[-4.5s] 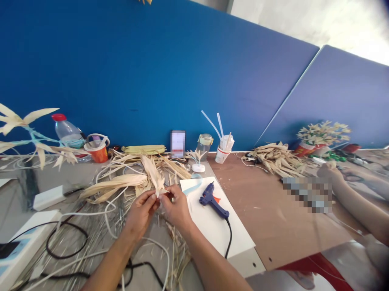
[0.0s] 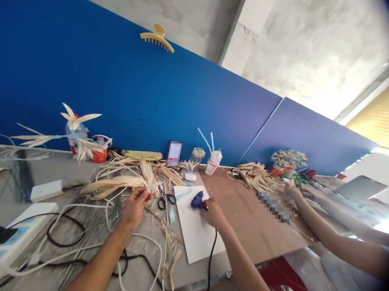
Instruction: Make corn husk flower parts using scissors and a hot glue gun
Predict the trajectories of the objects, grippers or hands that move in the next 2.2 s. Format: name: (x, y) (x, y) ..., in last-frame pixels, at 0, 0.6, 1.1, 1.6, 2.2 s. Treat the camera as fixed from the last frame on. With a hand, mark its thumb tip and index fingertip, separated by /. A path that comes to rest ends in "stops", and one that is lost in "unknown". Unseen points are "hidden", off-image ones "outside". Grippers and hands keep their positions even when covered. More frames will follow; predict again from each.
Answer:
dark blue hot glue gun: (200, 202) (191, 190) (170, 191) stops
right hand: (205, 210)/(203, 206) (188, 198)/(183, 196) (166, 198)/(164, 203) (166, 199)/(165, 208) (164, 199)/(165, 213)

